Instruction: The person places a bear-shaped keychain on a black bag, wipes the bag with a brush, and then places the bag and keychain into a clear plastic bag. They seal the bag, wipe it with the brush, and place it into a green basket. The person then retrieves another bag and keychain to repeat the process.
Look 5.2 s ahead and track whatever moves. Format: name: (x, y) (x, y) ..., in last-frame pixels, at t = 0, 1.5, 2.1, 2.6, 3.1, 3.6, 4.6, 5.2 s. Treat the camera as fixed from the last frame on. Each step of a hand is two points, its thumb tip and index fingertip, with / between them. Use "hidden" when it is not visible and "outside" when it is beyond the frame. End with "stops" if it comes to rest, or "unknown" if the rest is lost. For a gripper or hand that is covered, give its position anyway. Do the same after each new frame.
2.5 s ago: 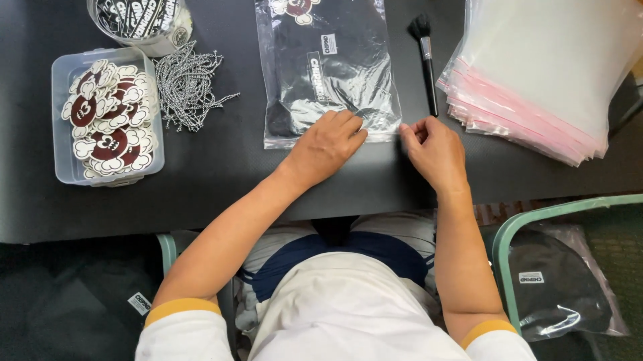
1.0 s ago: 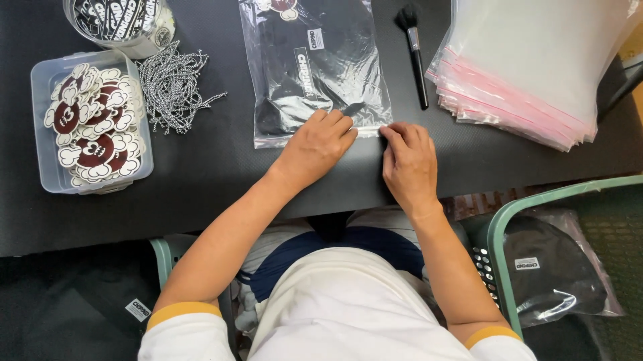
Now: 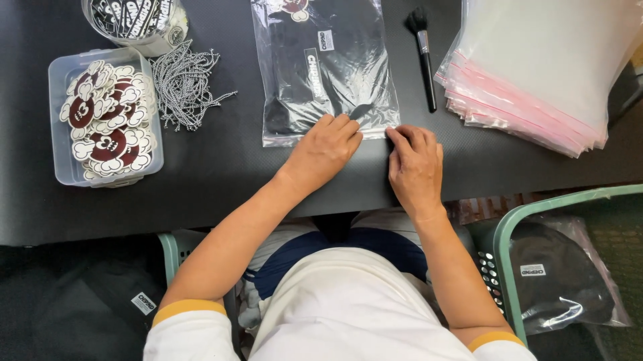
left hand: (354, 135)/(351, 141) (327, 138)/(326, 142) (323, 139)/(322, 144) (325, 143)/(325, 144) (314, 145)/(310, 131) (271, 134)/(261, 117) (267, 138)/(260, 123) (319, 143)/(318, 126)
right hand: (399, 147)/(389, 132) (381, 156)/(368, 133) (379, 156)/(362, 134) (369, 153)/(348, 134) (362, 155)/(341, 136) (360, 158)/(341, 136) (398, 116)/(406, 119) (398, 123)/(404, 109)

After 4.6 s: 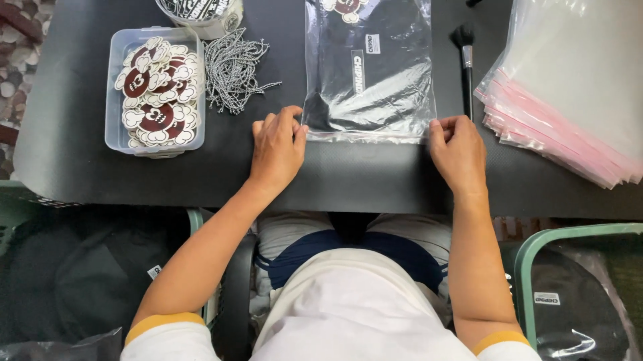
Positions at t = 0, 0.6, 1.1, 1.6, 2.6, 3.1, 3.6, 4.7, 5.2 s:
left hand: (305, 129)/(301, 113) (357, 140)/(360, 123) (386, 136)/(380, 145) (366, 137)/(368, 135) (369, 132)/(366, 137) (367, 133)/(365, 140) (364, 135)/(363, 143) (360, 143)/(359, 149) (361, 145)/(360, 152)
right hand: (434, 123)/(441, 128) (435, 130)/(442, 117) (443, 137)/(441, 128) (428, 151)/(419, 138) (419, 156)/(409, 137) (420, 154)/(410, 136) (428, 155)/(418, 133) (434, 129)/(444, 132) (429, 128)/(442, 122)

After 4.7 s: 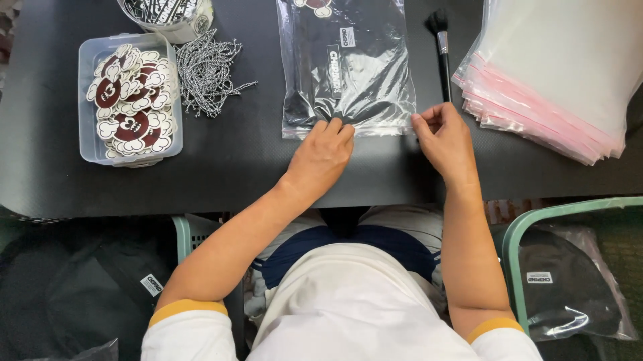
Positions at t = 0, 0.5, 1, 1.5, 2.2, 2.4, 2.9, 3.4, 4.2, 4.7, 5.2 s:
left hand: (339, 139)/(339, 146) (341, 141)/(340, 148) (343, 142)/(342, 147) (367, 143)/(362, 125) (373, 114)/(370, 127) (371, 113)/(368, 127) (368, 119)/(365, 130) (371, 117)/(365, 129) (356, 122)/(352, 133) (344, 130)/(341, 139) (325, 136)/(333, 133)
right hand: (412, 120)/(423, 122) (408, 119)/(420, 112) (405, 121)/(416, 102) (404, 124)/(421, 97) (386, 130)/(388, 118) (384, 122)/(383, 120) (390, 124)/(384, 124) (396, 124)/(388, 119) (403, 126)/(397, 122) (408, 132)/(399, 127) (375, 145)/(360, 128)

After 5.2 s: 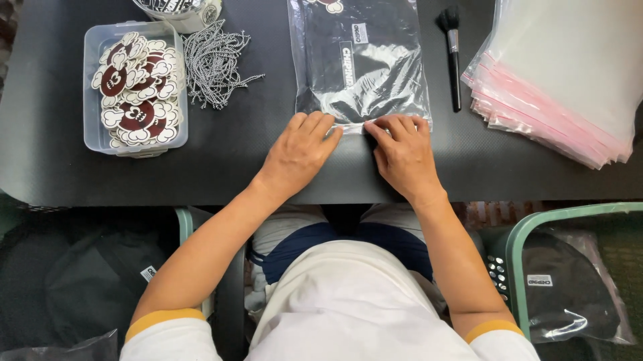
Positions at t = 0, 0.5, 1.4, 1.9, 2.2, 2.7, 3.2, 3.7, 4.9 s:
left hand: (332, 132)/(340, 130) (309, 137)/(314, 123) (300, 131)/(299, 130) (301, 132)/(304, 140) (298, 136)/(303, 138) (300, 141)/(304, 133) (307, 144)/(314, 132) (311, 145)/(319, 130) (318, 148)/(325, 130)
right hand: (381, 143)/(367, 126) (379, 144)/(362, 128) (379, 146)/(364, 130) (380, 146)/(364, 129) (380, 147)/(364, 128) (378, 145)/(363, 129) (372, 148)/(353, 130) (361, 148)/(347, 131) (349, 146)/(334, 130)

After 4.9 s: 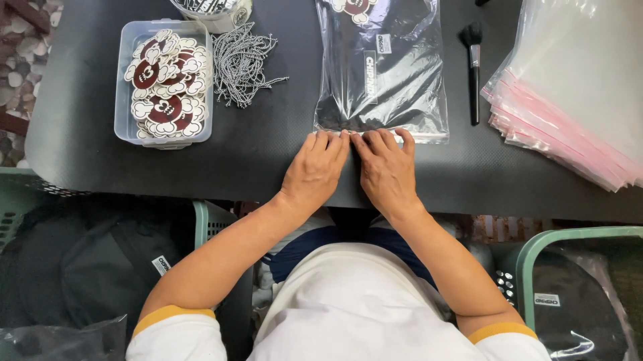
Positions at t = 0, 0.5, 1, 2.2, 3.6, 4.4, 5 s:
black makeup brush: (474, 70) (474, 70) (474, 70) (474, 70) (474, 70) (394, 80) (416, 19)
left hand: (336, 152)/(344, 135) (335, 150)/(334, 135) (336, 149)/(323, 135) (334, 149)/(318, 135) (323, 125)/(310, 102) (329, 117)/(320, 92) (330, 108)/(322, 96)
right hand: (366, 151)/(353, 136) (369, 153)/(357, 134) (388, 145)/(383, 133) (431, 142)/(435, 133) (471, 107)/(491, 98) (419, 72)/(413, 64) (440, 25)/(435, 30)

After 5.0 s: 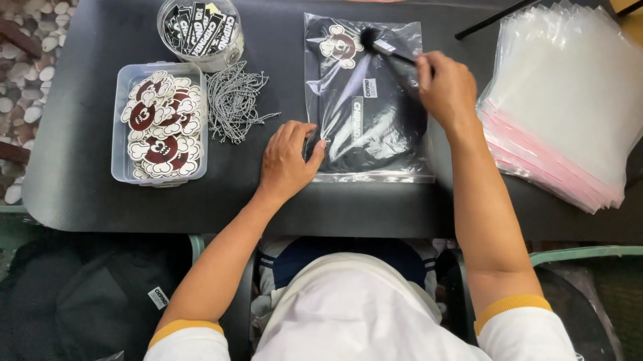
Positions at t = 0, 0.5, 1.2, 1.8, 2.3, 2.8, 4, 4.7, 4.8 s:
clear zip bag containing black pouch and keychain: (368, 98) (367, 99) (365, 100) (365, 99) (366, 99) (368, 99) (385, 103) (362, 118) (363, 118)
black makeup brush: (400, 56) (371, 128) (456, 127) (413, 74) (462, 84) (455, 127) (493, 108) (386, 121) (375, 81)
left hand: (322, 143)/(313, 131) (324, 144)/(314, 132) (322, 143)/(313, 130) (320, 142)/(313, 130) (336, 179)/(337, 168) (304, 177)/(309, 169) (332, 1)/outside (310, 147)/(306, 131) (311, 150)/(306, 133)
right hand: (423, 62)/(419, 65) (413, 125)/(407, 119) (472, 144)/(471, 143) (430, 76)/(424, 80) (457, 95)/(458, 88) (435, 158)/(442, 143) (483, 128)/(491, 128) (427, 108)/(409, 107) (400, 82)/(389, 82)

